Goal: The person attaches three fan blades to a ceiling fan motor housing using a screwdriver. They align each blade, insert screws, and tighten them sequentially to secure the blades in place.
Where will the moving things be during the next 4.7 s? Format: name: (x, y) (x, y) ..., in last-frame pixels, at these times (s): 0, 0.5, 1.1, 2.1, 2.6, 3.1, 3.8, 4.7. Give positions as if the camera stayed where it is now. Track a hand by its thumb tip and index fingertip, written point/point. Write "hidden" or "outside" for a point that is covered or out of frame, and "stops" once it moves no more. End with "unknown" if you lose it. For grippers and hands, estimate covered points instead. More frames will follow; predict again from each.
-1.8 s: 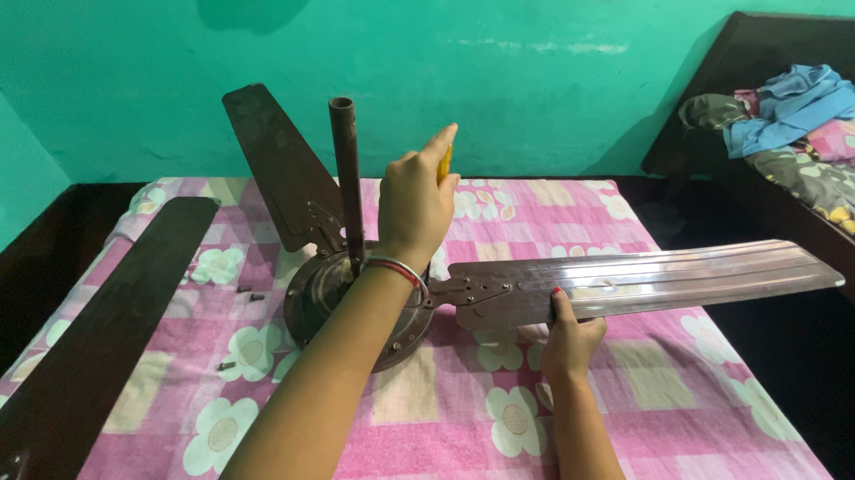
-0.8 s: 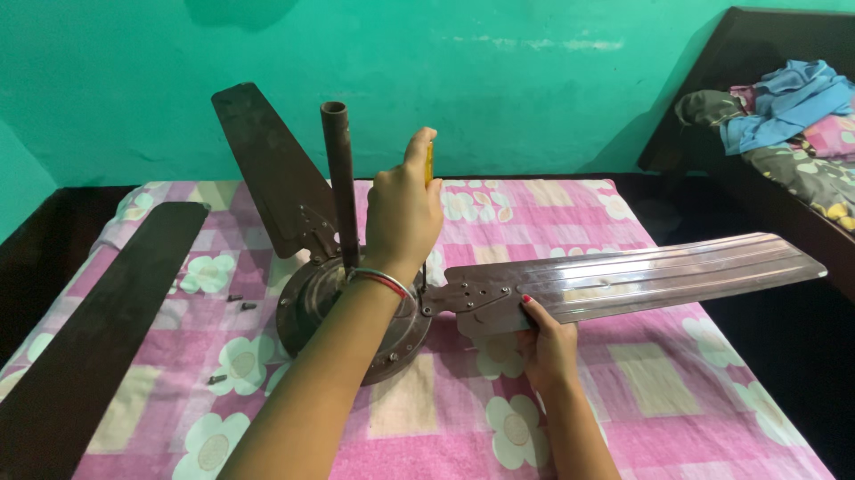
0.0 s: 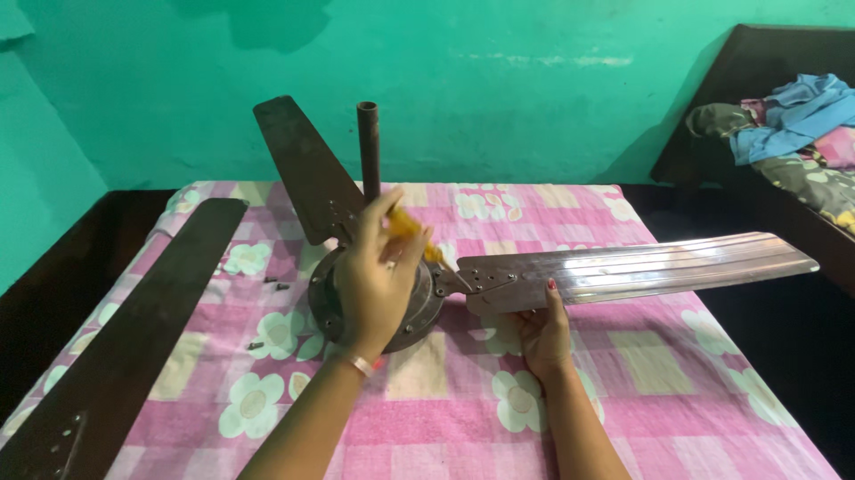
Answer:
yellow-handled screwdriver: (427, 248) (448, 381) stops
glossy brown fan blade: (633, 271) (634, 274) (638, 275) (642, 291) (648, 298) (648, 290) (639, 279) (639, 279)
left hand: (425, 236)/(399, 199) (412, 394)/(403, 383) (434, 328)/(438, 292) (440, 323)/(437, 287) (438, 324)/(433, 287) (437, 323)/(432, 287) (235, 281)/(233, 277) (349, 363)/(344, 355)
right hand: (551, 284)/(521, 278) (535, 286)/(513, 285) (525, 291)/(521, 290) (522, 294)/(520, 289) (524, 300)/(519, 297) (521, 293)/(515, 291) (366, 329)/(401, 279) (378, 318)/(379, 303)

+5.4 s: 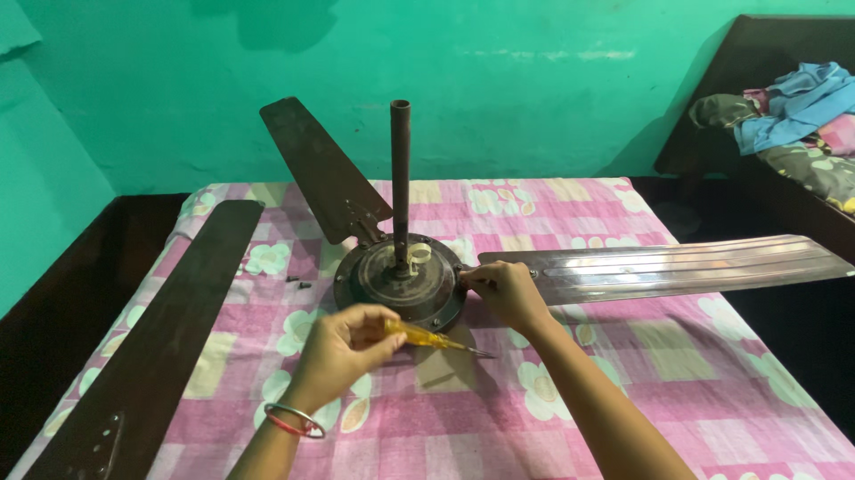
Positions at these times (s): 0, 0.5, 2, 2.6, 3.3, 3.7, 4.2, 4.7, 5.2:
yellow-handled screwdriver: (434, 340) (405, 273) (380, 360) (384, 355) (410, 332) (412, 329) (402, 325) (369, 275) (436, 229)
left hand: (398, 341)/(400, 321) (382, 253)/(373, 226) (465, 317)/(455, 285) (466, 315)/(456, 285) (429, 300)/(416, 301) (425, 295)/(412, 298) (419, 294)/(406, 295) (386, 256)/(364, 234) (466, 195)/(434, 154)
right hand: (468, 282)/(461, 272) (470, 286)/(458, 280) (505, 314)/(479, 291) (516, 285)/(506, 281) (464, 280)/(462, 274) (468, 282)/(466, 275) (466, 288)/(463, 278) stops

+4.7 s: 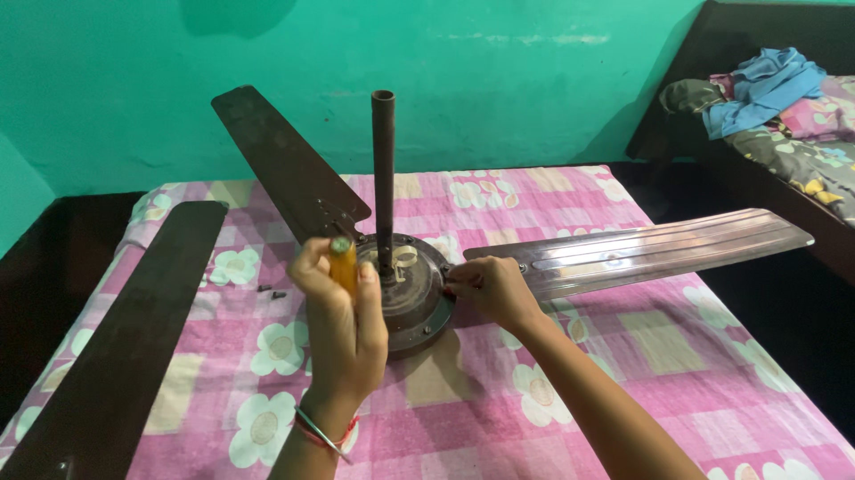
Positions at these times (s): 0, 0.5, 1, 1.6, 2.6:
yellow-handled screwdriver: (346, 277) (426, 222) (453, 215) (456, 214) (460, 217)
left hand: (367, 265)/(340, 241) (453, 192)/(415, 148) (472, 188)/(441, 147) (476, 194)/(449, 144) (481, 199)/(459, 148)

